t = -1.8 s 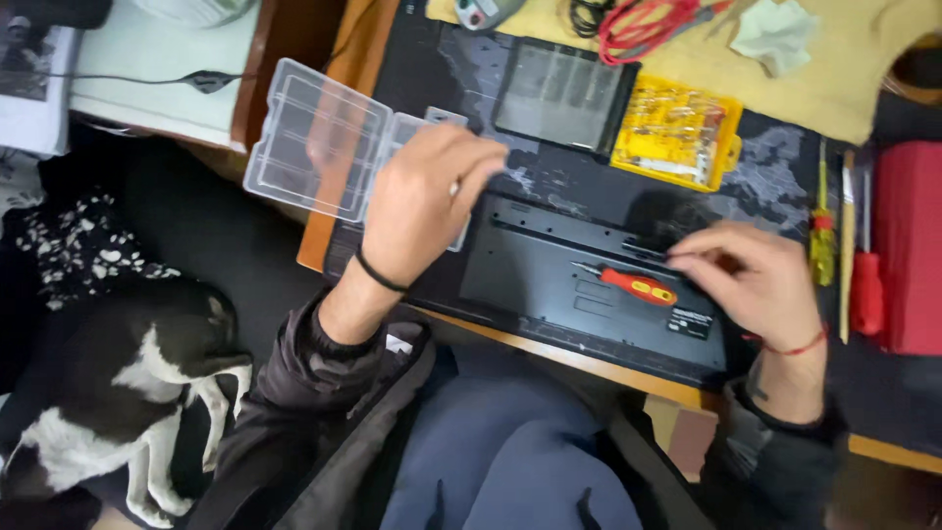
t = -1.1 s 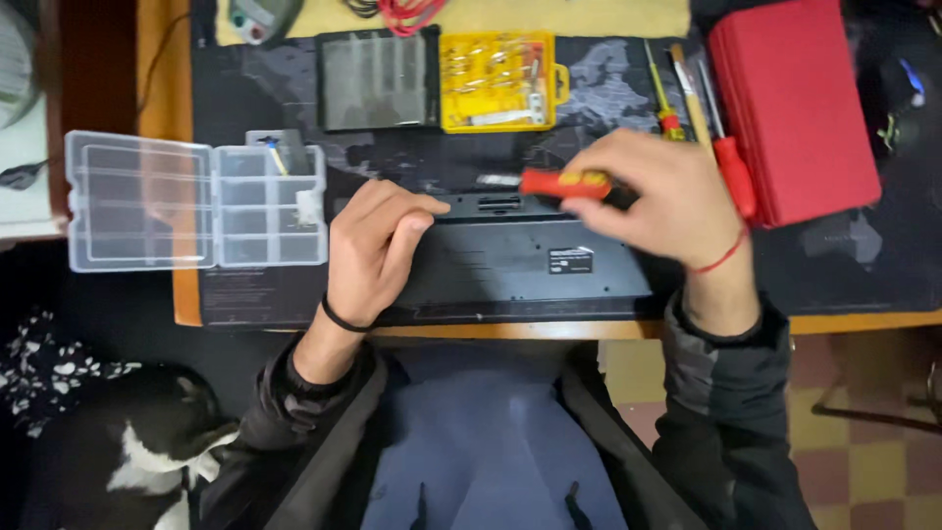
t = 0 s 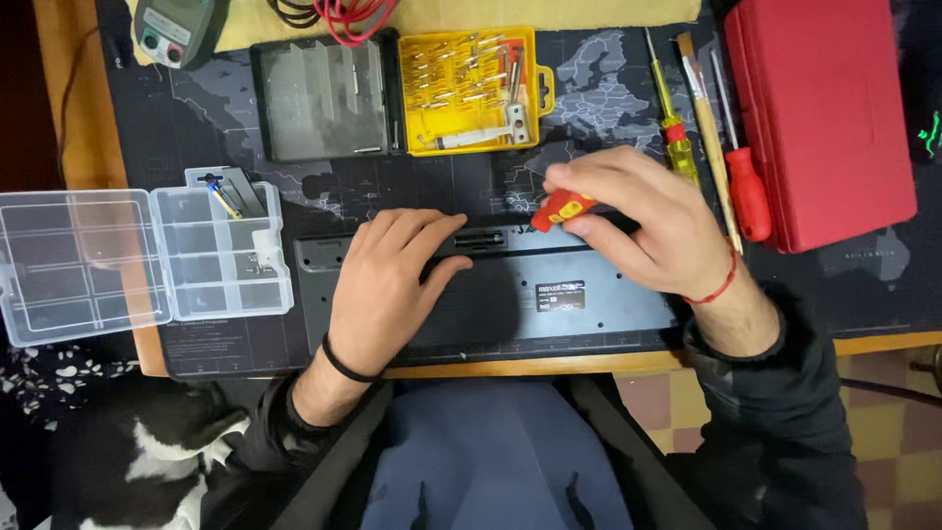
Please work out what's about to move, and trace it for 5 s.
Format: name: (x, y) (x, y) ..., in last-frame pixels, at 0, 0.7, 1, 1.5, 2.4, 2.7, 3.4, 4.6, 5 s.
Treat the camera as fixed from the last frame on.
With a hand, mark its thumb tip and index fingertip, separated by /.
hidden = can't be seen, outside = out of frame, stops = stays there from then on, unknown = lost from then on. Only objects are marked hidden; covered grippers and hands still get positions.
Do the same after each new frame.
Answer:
red and yellow screwdriver: (561, 209) (545, 220) (540, 224) (535, 231) (536, 233) (534, 238) (534, 237) (534, 224) (538, 225)
right hand: (574, 218)/(557, 174) (561, 224)/(540, 191) (554, 229)/(535, 197) (557, 219)/(524, 210) (521, 248)/(521, 220) (526, 243)/(509, 233) (530, 246)/(525, 226) (535, 229)/(529, 211) (532, 239)/(533, 230)

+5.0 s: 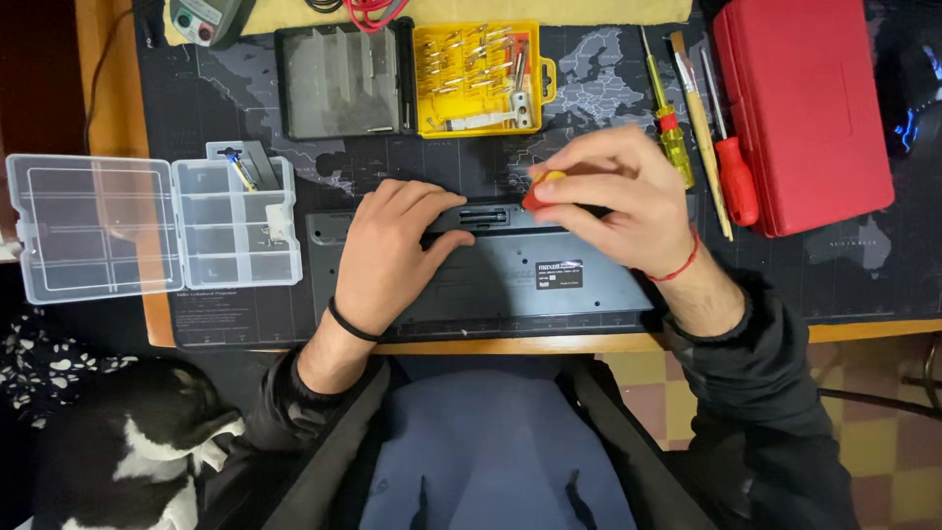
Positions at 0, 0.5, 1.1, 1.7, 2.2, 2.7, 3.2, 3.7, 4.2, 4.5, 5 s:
red and yellow screwdriver: (540, 191) (539, 197) (543, 189) (549, 184) (553, 178) (564, 174) (557, 182) (453, 212) (381, 200) (393, 197) (402, 196)
tiny metal screw: hidden hidden hidden hidden (521, 214) (499, 233) (492, 238) hidden hidden hidden hidden
left hand: (466, 235)/(460, 200) (467, 233)/(461, 199) (467, 234)/(461, 200) (467, 236)/(467, 197) (474, 239)/(470, 196) (505, 251)/(503, 211) (488, 239)/(490, 234) (372, 247)/(375, 246) (152, 241)/(156, 229) (197, 230)/(196, 232) (228, 211)/(232, 209)
right hand: (534, 203)/(536, 190) (532, 201)/(526, 181) (538, 195)/(534, 170) (540, 192)/(545, 160) (544, 192)/(550, 153) (567, 186)/(598, 129) (561, 194)/(590, 136) (439, 226)/(472, 167) (395, 213)/(407, 180) (402, 212)/(420, 177) (410, 213)/(433, 180)

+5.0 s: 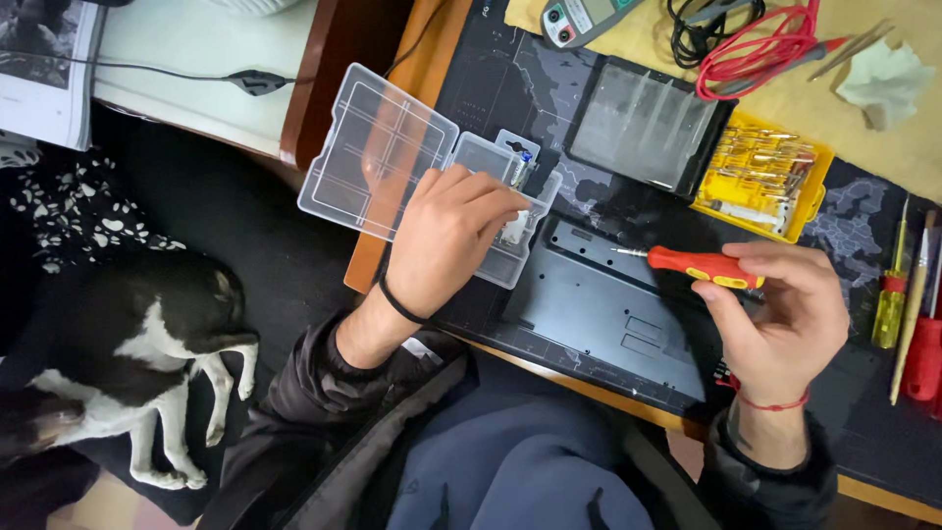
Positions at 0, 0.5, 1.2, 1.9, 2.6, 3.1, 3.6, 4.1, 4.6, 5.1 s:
red and yellow screwdriver: (698, 266) (715, 269) outside outside (934, 345) (901, 349) (907, 359) stops
left hand: (519, 206)/(524, 205) (515, 202)/(532, 177) (712, 309)/(707, 307) (751, 321)/(773, 292) (733, 316)/(754, 288) stops
right hand: (698, 284)/(750, 270) (714, 287)/(772, 275) outside outside outside (899, 359)/(922, 348) (868, 377)/(925, 357) (913, 358)/(905, 348) (899, 374)/(909, 354) (885, 362)/(920, 342)

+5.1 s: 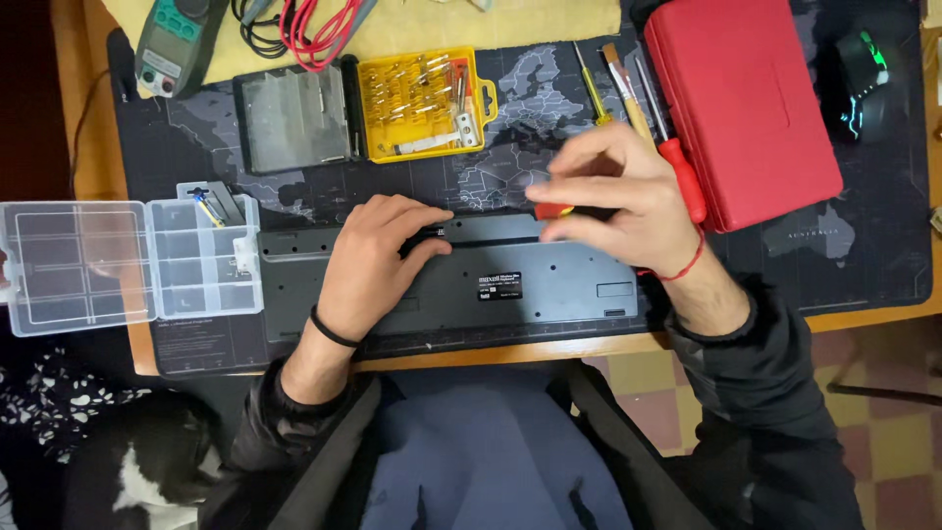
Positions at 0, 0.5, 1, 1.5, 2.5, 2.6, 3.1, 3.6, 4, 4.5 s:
red and yellow screwdriver: (551, 209) (551, 215) (552, 217) (549, 214) (550, 207) (551, 203) (549, 205) (559, 192) (574, 169) (547, 195)
tiny metal screw: hidden hidden hidden hidden hidden hidden hidden (535, 219) (514, 215) (472, 249)
left hand: (448, 245)/(446, 216) (450, 243)/(445, 218) (450, 244)/(444, 214) (452, 243)/(444, 217) (449, 246)/(444, 217) (447, 239)/(444, 214) (447, 242)/(444, 217) (447, 245)/(446, 216) (459, 245)/(454, 210) (483, 262)/(481, 240)
right hand: (538, 223)/(539, 192) (540, 226)/(542, 206) (544, 224)/(542, 209) (546, 215)/(540, 198) (556, 199)/(537, 193) (545, 217)/(545, 195) (547, 207)/(541, 190) (561, 192)/(547, 174) (587, 175)/(596, 131) (562, 207)/(581, 156)

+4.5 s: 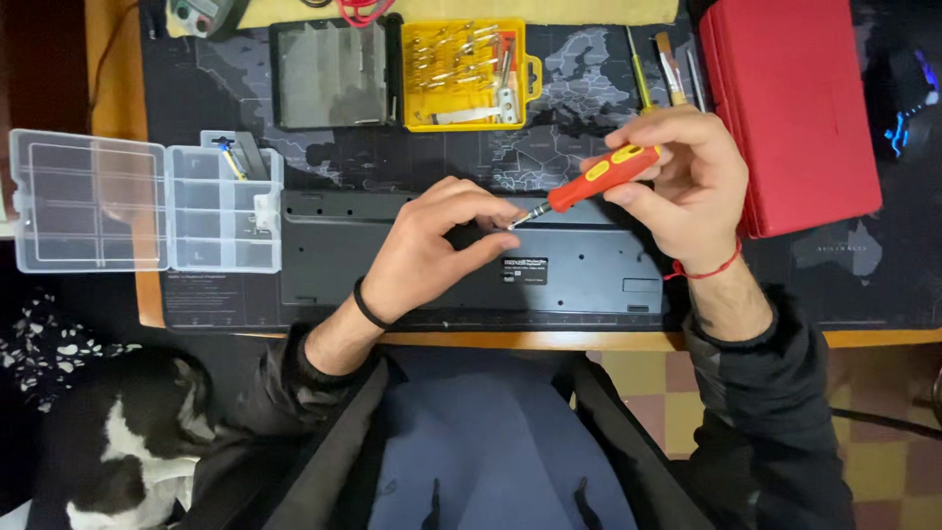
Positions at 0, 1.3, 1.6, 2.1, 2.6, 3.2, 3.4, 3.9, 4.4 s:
red and yellow screwdriver: (596, 178) (408, 222) (348, 209) (390, 188) (436, 160) (662, 140) (687, 134) (727, 164) (715, 173)
left hand: (519, 241)/(520, 218) (280, 235)/(286, 229) (193, 204)/(193, 209) (206, 200)/(225, 192) (204, 201)/(208, 206) (428, 203)/(464, 190) (497, 202)/(517, 177) (535, 219)/(544, 179) (533, 219)/(544, 182)
right hand: (610, 192)/(639, 140) (413, 227)/(423, 202) (356, 219)/(367, 197) (399, 203)/(412, 174) (440, 169)/(479, 128) (685, 144)/(698, 102) (710, 136)/(714, 97) (713, 190)/(743, 139) (700, 205)/(728, 152)

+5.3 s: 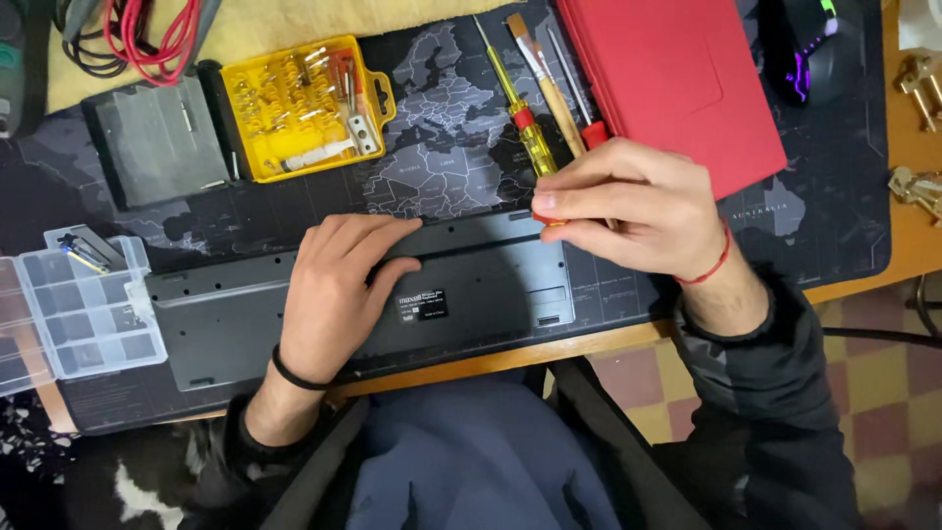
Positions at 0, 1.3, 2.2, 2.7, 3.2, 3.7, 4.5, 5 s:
red and yellow screwdriver: (548, 215) (558, 199) (556, 212) (554, 213) (555, 204) (565, 199) (523, 185) (367, 264)
tiny metal screw: hidden hidden hidden hidden hidden (536, 225) (446, 249) (313, 329)
left hand: (416, 259)/(415, 225) (419, 260)/(416, 228) (416, 262)/(416, 229) (419, 258)/(416, 228) (416, 257)/(416, 228) (415, 261)/(416, 226) (421, 287)/(411, 242) (360, 329)/(369, 299)
right hand: (537, 230)/(542, 209) (539, 226)/(538, 218) (563, 201)/(535, 201) (543, 236)/(539, 212) (549, 216)/(544, 207) (564, 201)/(556, 180) (539, 192)/(555, 129) (379, 277)/(390, 200)

